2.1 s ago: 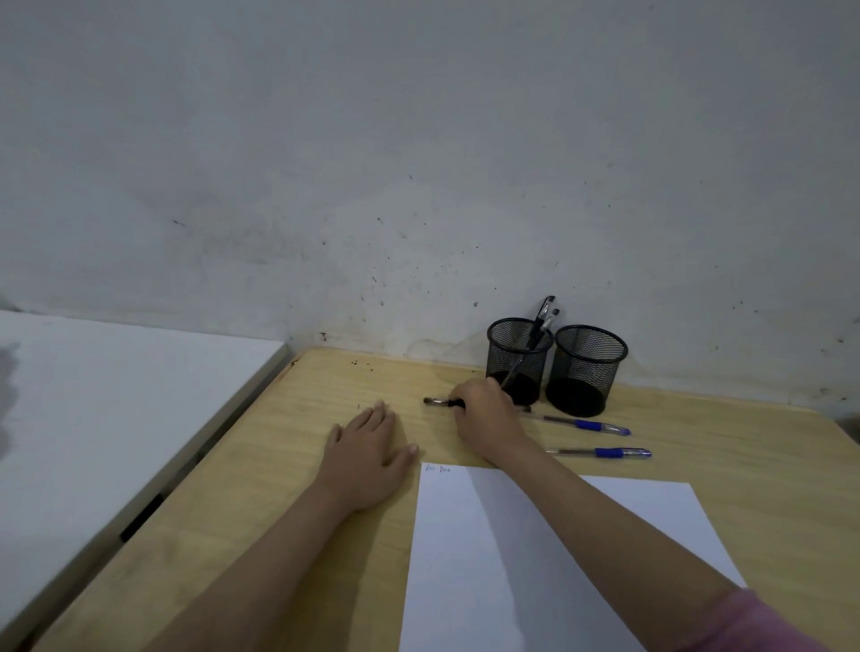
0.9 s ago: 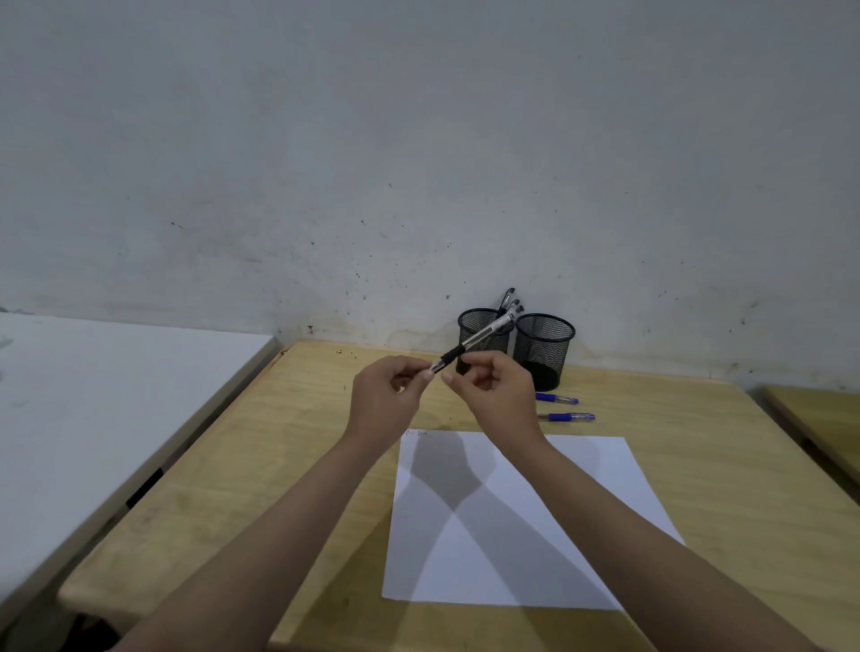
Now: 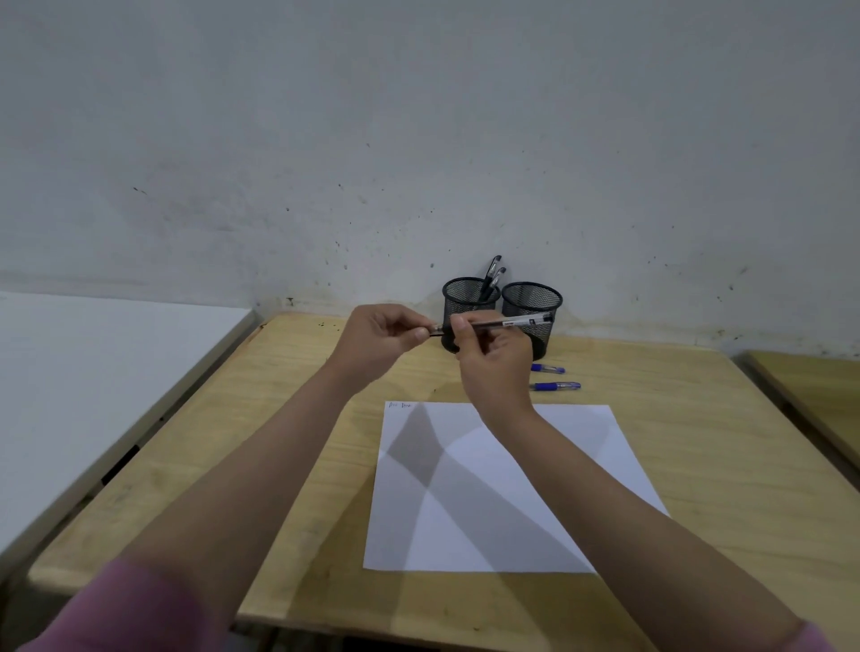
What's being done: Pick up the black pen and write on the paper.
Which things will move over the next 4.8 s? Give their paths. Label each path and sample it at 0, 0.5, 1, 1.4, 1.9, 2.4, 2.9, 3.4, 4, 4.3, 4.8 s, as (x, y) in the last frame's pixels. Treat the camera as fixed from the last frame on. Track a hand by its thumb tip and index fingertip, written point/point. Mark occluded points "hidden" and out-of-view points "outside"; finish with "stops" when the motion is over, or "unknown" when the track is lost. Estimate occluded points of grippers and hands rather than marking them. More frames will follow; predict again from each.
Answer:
black pen: (494, 324) (509, 336) (500, 346) (498, 362) (516, 349) (486, 359) (461, 360) (464, 377) stops
black pen cap: (435, 332) (450, 332) (442, 350) (442, 355) (388, 344) (397, 377) stops
left hand: (425, 336)/(432, 325) (437, 335)/(448, 316) (440, 354)/(447, 347) (440, 357)/(451, 353) (380, 346)/(384, 340) (398, 381)/(397, 370) (399, 438)/(395, 400) stops
right hand: (458, 315)/(452, 321) (473, 323)/(466, 324) (462, 337)/(455, 345) (462, 345)/(456, 348) (482, 338)/(474, 342) (450, 354)/(447, 357) (426, 359)/(442, 377) (419, 381)/(439, 385) (428, 385)/(441, 388) stops

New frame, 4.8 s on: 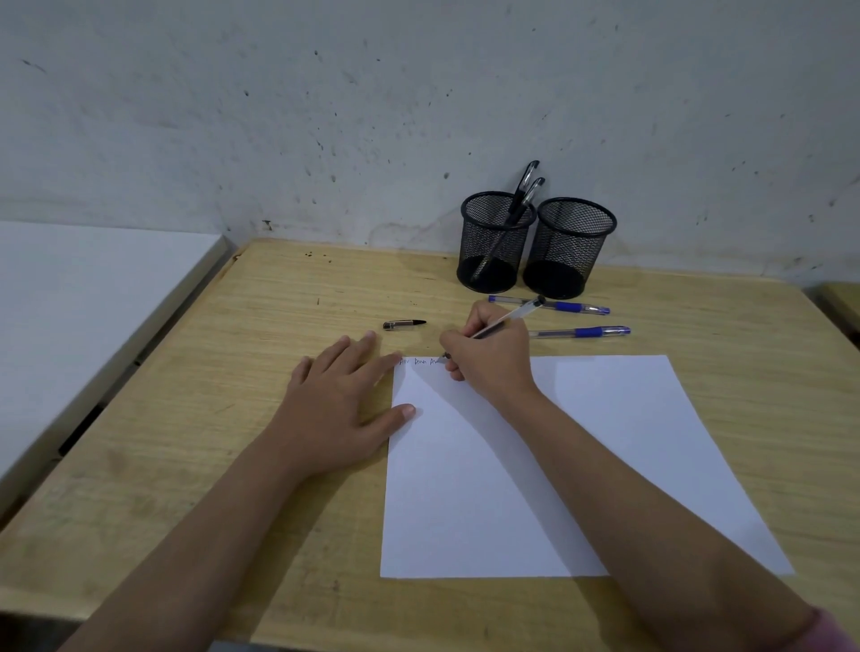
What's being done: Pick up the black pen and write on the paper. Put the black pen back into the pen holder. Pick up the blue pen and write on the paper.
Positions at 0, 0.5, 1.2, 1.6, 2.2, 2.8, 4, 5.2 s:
black pen: (496, 324) (501, 325) (500, 311) (516, 271) (577, 263) (569, 258) (575, 137) (530, 207)
black pen cap: (403, 324) (403, 324) (404, 321) (417, 295) (450, 288) (470, 287) (619, 72) (547, 180)
left hand: (410, 408)/(402, 349) (411, 409)/(403, 350) (401, 324)/(408, 318) (418, 297)/(427, 286) (435, 294)/(448, 284) (449, 290)/(470, 281) (504, 212)/(471, 190) (504, 213)/(473, 191)
right hand: (452, 337)/(471, 339) (460, 337)/(478, 339) (454, 294)/(465, 304) (484, 256)/(473, 269) (528, 240)/(520, 256) (508, 249)/(501, 260) (573, 124)/(623, 41) (545, 199)/(544, 190)

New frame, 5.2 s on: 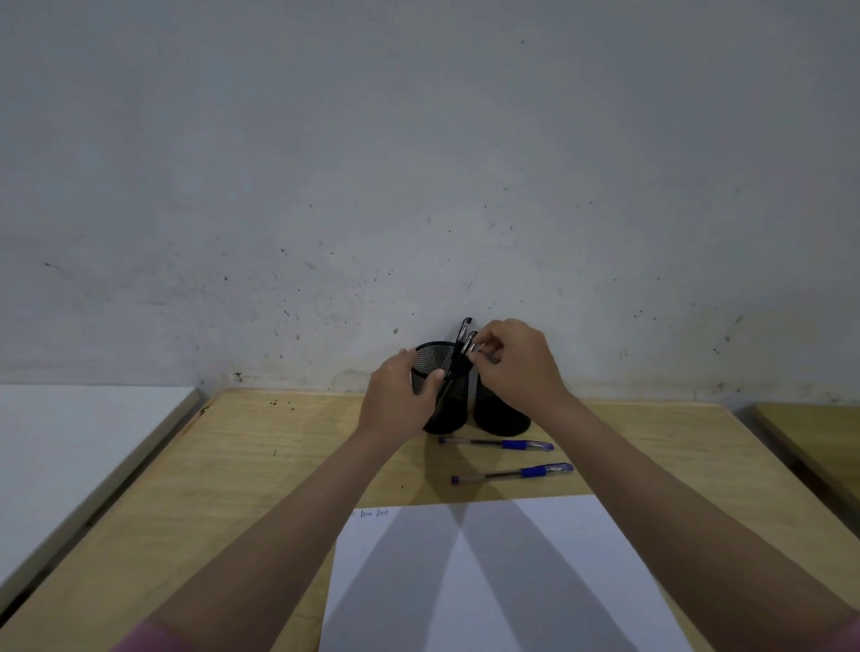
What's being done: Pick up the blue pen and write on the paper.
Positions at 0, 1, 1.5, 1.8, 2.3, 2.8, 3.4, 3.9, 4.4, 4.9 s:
blue pen: (512, 473) (480, 441) (484, 474) (494, 490) (638, 500) (529, 495) (488, 465) (447, 475) stops
blue pen cap: (559, 468) (471, 482) (411, 491) (409, 499) (291, 475) (352, 480) (345, 488) stops
left hand: (439, 368)/(414, 347) (346, 551)/(309, 488) (425, 506)/(428, 495) (403, 512)/(408, 497) (289, 468)/(293, 466) (350, 488)/(347, 481) (348, 559)/(336, 508) (352, 587)/(346, 516) stops
right hand: (475, 353)/(473, 346) (496, 457)/(491, 455) (450, 473)/(440, 469) (433, 490)/(423, 493) (531, 465)/(527, 460) (474, 477)/(469, 497) (431, 474)/(435, 471) (402, 484)/(418, 492) (407, 487)/(422, 494) (408, 488)/(425, 494)

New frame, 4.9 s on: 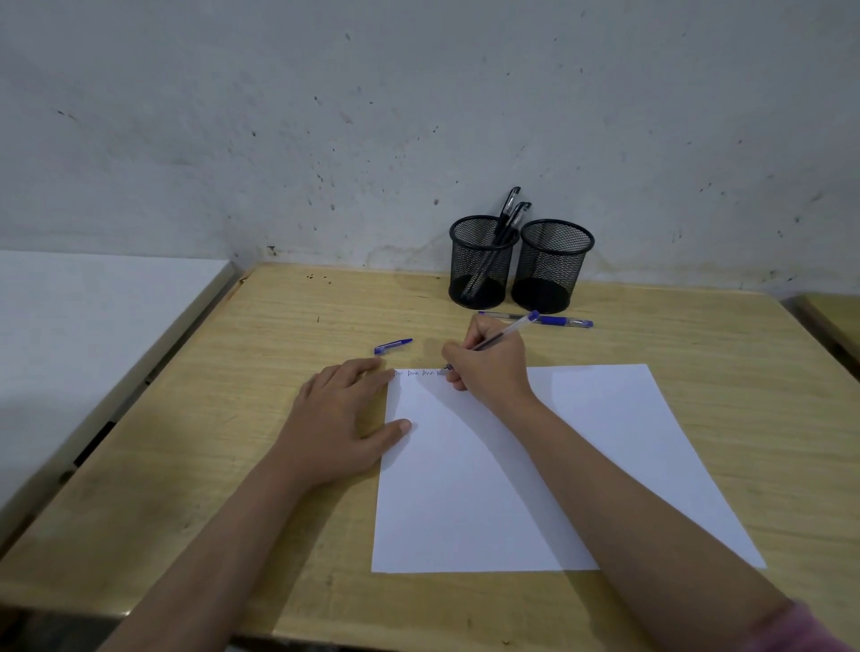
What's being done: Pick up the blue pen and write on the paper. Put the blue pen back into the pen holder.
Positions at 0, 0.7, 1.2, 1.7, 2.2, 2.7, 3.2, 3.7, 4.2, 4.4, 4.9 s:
blue pen: (493, 339) (497, 339) (508, 338) (508, 319) (515, 296) (529, 296) (537, 293) (606, 233) (572, 247) (565, 261) (560, 253)
blue pen cap: (392, 345) (392, 345) (391, 347) (419, 318) (447, 306) (458, 310) (507, 292) (612, 179) (602, 198) (594, 217) (579, 214)
blue pen: (536, 319) (536, 319) (536, 319) (536, 319) (536, 319) (536, 319) (536, 319) (536, 319) (536, 319) (536, 319) (578, 303)
left hand: (405, 422)/(395, 367) (405, 421)/(396, 368) (390, 362)/(386, 338) (411, 323)/(415, 316) (445, 307)/(455, 296) (449, 300)/(470, 302) (502, 285)/(509, 283) (551, 242)/(542, 241) (553, 246)/(538, 238) (552, 247)/(537, 240) (506, 302)/(479, 269)
right hand: (452, 349)/(471, 352) (461, 352)/(479, 352) (443, 330)/(477, 340) (466, 311)/(470, 312) (471, 299)/(485, 293) (487, 290)/(494, 296) (528, 303)/(528, 293) (615, 209)/(629, 143) (595, 213)/(601, 183) (583, 225)/(597, 192) (558, 303)/(552, 296)

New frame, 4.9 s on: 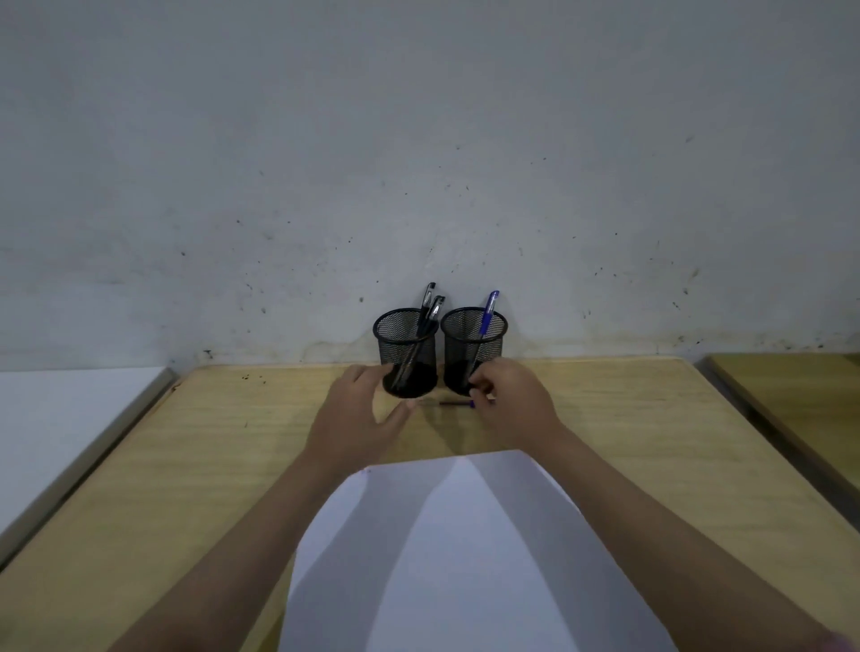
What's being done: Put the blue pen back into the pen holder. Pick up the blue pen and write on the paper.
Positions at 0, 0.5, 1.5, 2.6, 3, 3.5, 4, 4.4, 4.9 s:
blue pen: (465, 403) (437, 405) (444, 427) (427, 442) (400, 443) (405, 442) (407, 443) (412, 441) (426, 440)
blue pen cap: hidden hidden (308, 436) (306, 457) stops
left hand: (414, 400)/(395, 364) (322, 521)/(301, 439) (298, 456)/(300, 438) (305, 533)/(304, 477) (302, 544)/(307, 476) (303, 542)/(307, 475) (303, 540)/(308, 478) (303, 542)/(308, 479) (307, 532)/(305, 475)
right hand: (478, 389)/(472, 382) (466, 404)/(458, 392) (406, 404)/(398, 408) (383, 433)/(394, 440) (372, 449)/(386, 450) (387, 448)/(400, 450) (387, 449)/(400, 452) (393, 448)/(406, 450) (396, 437)/(410, 442)

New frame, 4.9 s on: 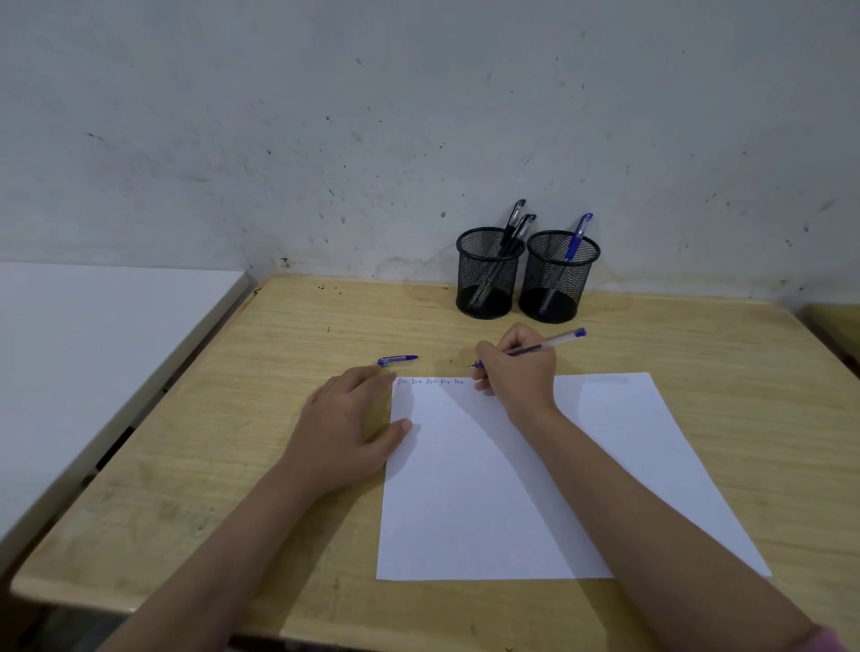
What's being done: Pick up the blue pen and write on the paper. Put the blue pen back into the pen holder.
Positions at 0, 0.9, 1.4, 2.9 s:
blue pen: (529, 348) (513, 329) (531, 315) (623, 208)
blue pen cap: (396, 359) (436, 326) (455, 327) (663, 166)
left hand: (406, 421)/(396, 374) (423, 333)/(435, 323) (455, 332)/(458, 319) (563, 257)/(541, 244)
right hand: (482, 349)/(500, 353) (467, 323)/(470, 325) (473, 319)/(483, 317) (620, 193)/(665, 145)

